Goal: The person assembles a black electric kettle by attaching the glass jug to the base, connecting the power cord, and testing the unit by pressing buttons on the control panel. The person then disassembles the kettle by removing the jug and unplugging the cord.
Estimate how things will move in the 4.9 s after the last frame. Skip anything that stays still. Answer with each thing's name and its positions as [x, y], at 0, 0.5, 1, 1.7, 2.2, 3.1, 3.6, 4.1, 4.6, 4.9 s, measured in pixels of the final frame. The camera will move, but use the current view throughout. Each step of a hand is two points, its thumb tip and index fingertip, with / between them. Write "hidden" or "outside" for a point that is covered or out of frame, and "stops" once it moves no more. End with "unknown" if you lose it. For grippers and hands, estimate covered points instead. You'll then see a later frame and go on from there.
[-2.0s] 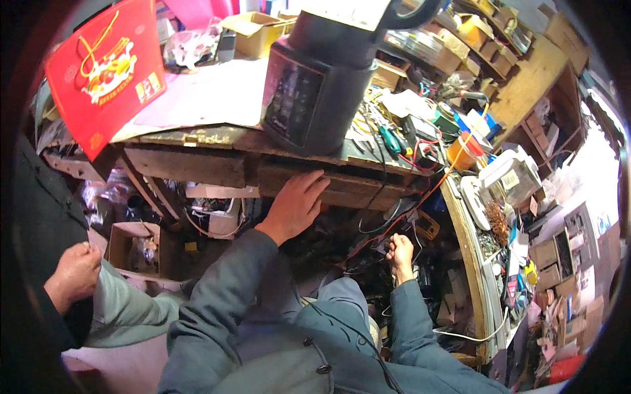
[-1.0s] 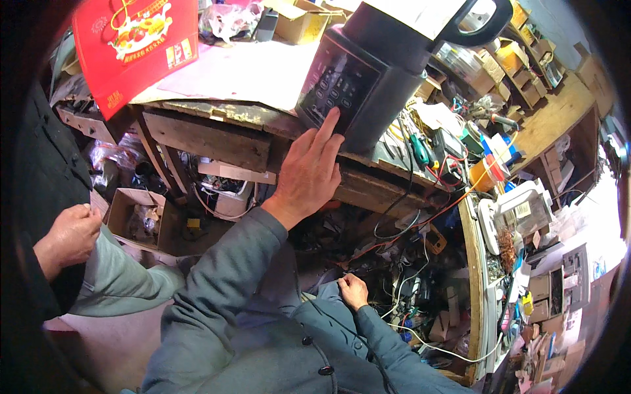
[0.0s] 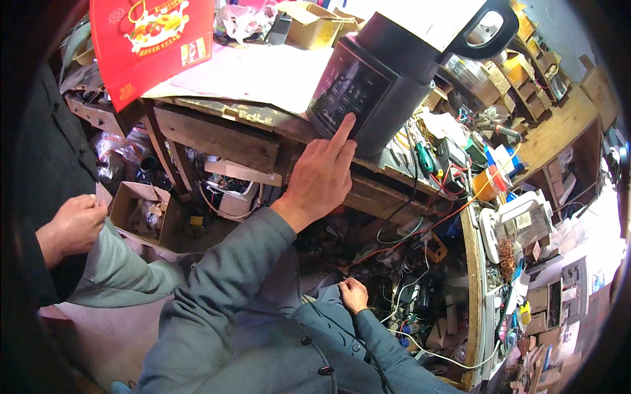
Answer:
black blender-style kettle with glass jug: [386, 69] [386, 69] [379, 69] [393, 77] [391, 83] [393, 82] stops
left hand: [343, 171]/[351, 145] [344, 167]/[347, 145] [313, 87]/[318, 87] [326, 109]/[321, 95] [323, 109]/[323, 94] [325, 111]/[325, 94] [330, 112]/[328, 93] [334, 105]/[330, 99] [336, 97]/[327, 99] [336, 110]/[332, 100]
right hand: [341, 283]/[344, 284] [340, 282]/[344, 284] [380, 174]/[403, 155] [374, 136]/[430, 105] [369, 132]/[435, 108] [374, 131]/[433, 106] [373, 136]/[433, 109] [371, 137]/[433, 109] [373, 134]/[432, 107] [374, 123]/[429, 107]

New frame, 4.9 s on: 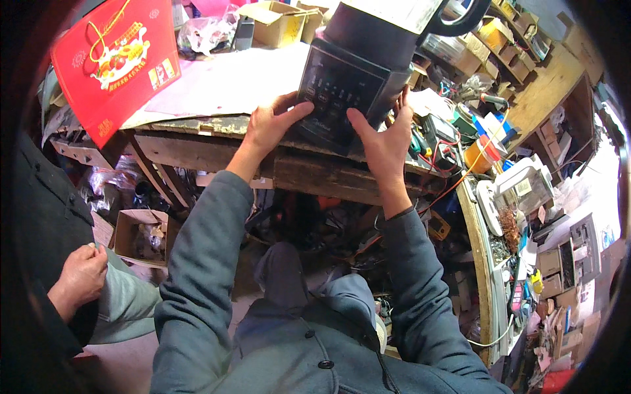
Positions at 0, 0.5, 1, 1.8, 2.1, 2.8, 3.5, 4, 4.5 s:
black blender-style kettle with glass jug: [363, 63] [365, 68] [340, 66] [351, 58] [348, 58] [354, 69] [355, 64] stops
black power cord with plug: hidden hidden [409, 171] [368, 215] [368, 213] [370, 218] [369, 213] stops
left hand: [309, 107]/[305, 96] [307, 118]/[301, 100] [293, 117]/[290, 99] [304, 130]/[293, 102] [302, 131]/[290, 102] [307, 129]/[295, 97] [343, 122]/[306, 76] [347, 114]/[309, 81] [334, 105]/[301, 81]
right hand: [349, 113]/[405, 87] [334, 106]/[402, 86] [407, 186]/[418, 175] [430, 191]/[418, 188] [429, 192]/[421, 182] [434, 195]/[425, 188] [434, 193]/[418, 196] stops

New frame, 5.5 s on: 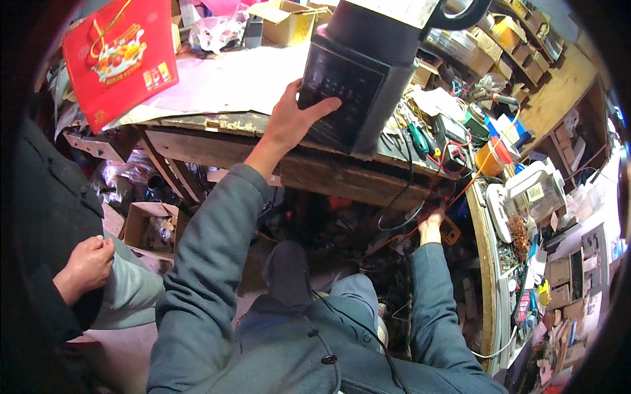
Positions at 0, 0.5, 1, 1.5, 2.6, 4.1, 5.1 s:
black power cord with plug: [382, 217] [382, 216] [380, 216] [378, 216] [372, 218] [366, 214] [359, 201]
left hand: [334, 102]/[311, 82] [332, 119]/[308, 85] [319, 98]/[306, 89] [329, 147]/[296, 82] [326, 146]/[296, 84] stops
right hand: [446, 196]/[431, 197] [444, 195]/[430, 195] [446, 194]/[432, 193] [442, 196]/[430, 200] [433, 206]/[417, 205] [414, 215]/[404, 216] outside

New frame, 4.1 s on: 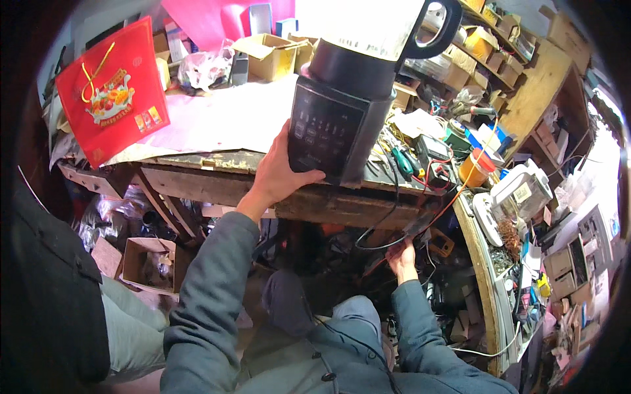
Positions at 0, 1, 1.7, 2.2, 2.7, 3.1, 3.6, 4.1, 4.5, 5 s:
black blender-style kettle with glass jug: [345, 95] [341, 89] [348, 90] [329, 94] [329, 113] [330, 99] stops
black power cord with plug: [361, 238] [354, 227] [354, 227] [354, 227] [354, 227] [342, 231] [351, 232] [359, 236] stops
right hand: [408, 234]/[398, 236] outside outside/[441, 0] outside/[445, 4] [371, 279]/[367, 294] [380, 267]/[380, 259] [413, 251]/[408, 243] [426, 225]/[422, 226] [427, 222]/[427, 220] [425, 221]/[425, 222]

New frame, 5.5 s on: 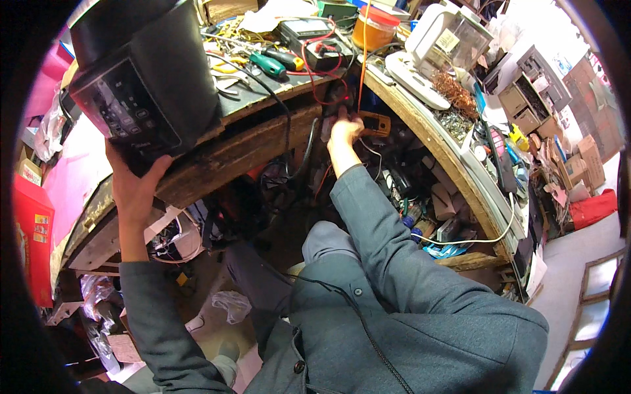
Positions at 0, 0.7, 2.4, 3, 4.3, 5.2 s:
black blender-style kettle with glass jug: [144, 65] [137, 71] [121, 44] [132, 38] [127, 45] [133, 59]
left hand: [164, 156]/[114, 130] [169, 162]/[118, 131] [181, 163]/[112, 136] [190, 160]/[120, 131] [187, 162]/[116, 129] [182, 157]/[114, 129]

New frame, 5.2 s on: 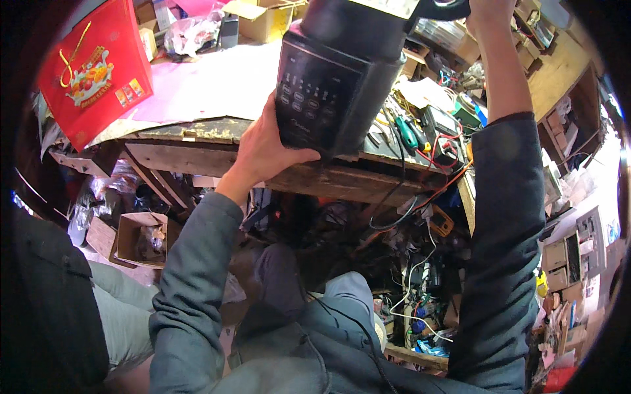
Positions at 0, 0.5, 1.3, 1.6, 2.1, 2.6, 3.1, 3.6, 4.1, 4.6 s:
black blender-style kettle with glass jug: [343, 61] [349, 61] [346, 61] [348, 51] [351, 46] [349, 47] stops
left hand: [314, 155]/[273, 88] [330, 125]/[290, 97] [326, 110]/[293, 96] [316, 109]/[288, 102] [314, 119]/[285, 95] [314, 136]/[279, 92] [312, 151]/[273, 93] [316, 152]/[272, 92] [331, 159]/[264, 96] [332, 156]/[266, 98]

